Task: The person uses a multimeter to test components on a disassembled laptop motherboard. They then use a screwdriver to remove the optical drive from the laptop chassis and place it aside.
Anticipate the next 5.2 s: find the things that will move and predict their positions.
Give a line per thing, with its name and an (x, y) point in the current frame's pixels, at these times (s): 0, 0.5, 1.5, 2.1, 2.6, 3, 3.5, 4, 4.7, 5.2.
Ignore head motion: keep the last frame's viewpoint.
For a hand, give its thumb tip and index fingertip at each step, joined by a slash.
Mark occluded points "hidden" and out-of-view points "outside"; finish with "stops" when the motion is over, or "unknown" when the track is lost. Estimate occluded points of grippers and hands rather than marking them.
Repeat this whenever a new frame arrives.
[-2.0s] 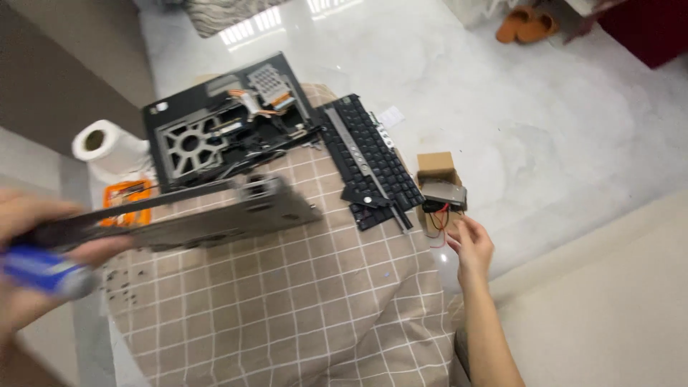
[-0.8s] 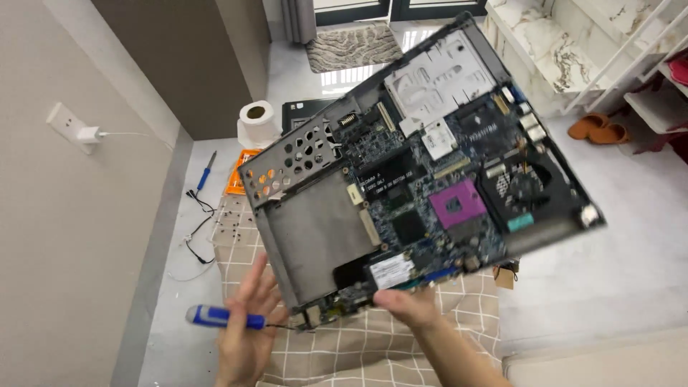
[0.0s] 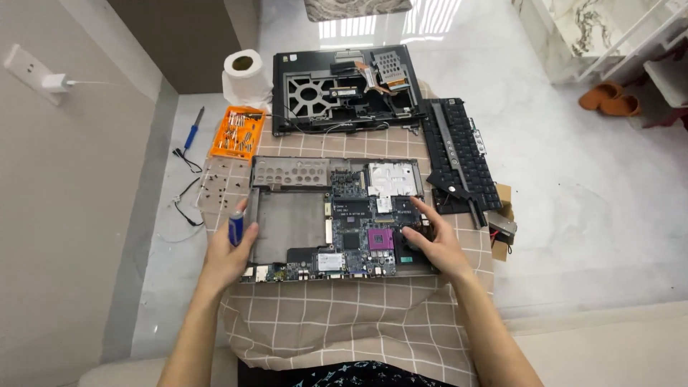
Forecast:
blue screwdriver with grey cap: (235, 228) (236, 201) (283, 194) stops
left hand: (255, 225)/(248, 198) (259, 182)/(284, 188) (301, 179)/(314, 205) (303, 180)/(315, 206) (306, 180)/(316, 202) stops
right hand: (402, 235)/(411, 199) (355, 203)/(353, 177) (336, 181)/(342, 154) (338, 183)/(344, 156) (338, 182)/(352, 142) (339, 182)/(347, 151) (336, 183)/(347, 151) (334, 183)/(349, 146) (338, 183)/(349, 152) (337, 184)/(349, 153)

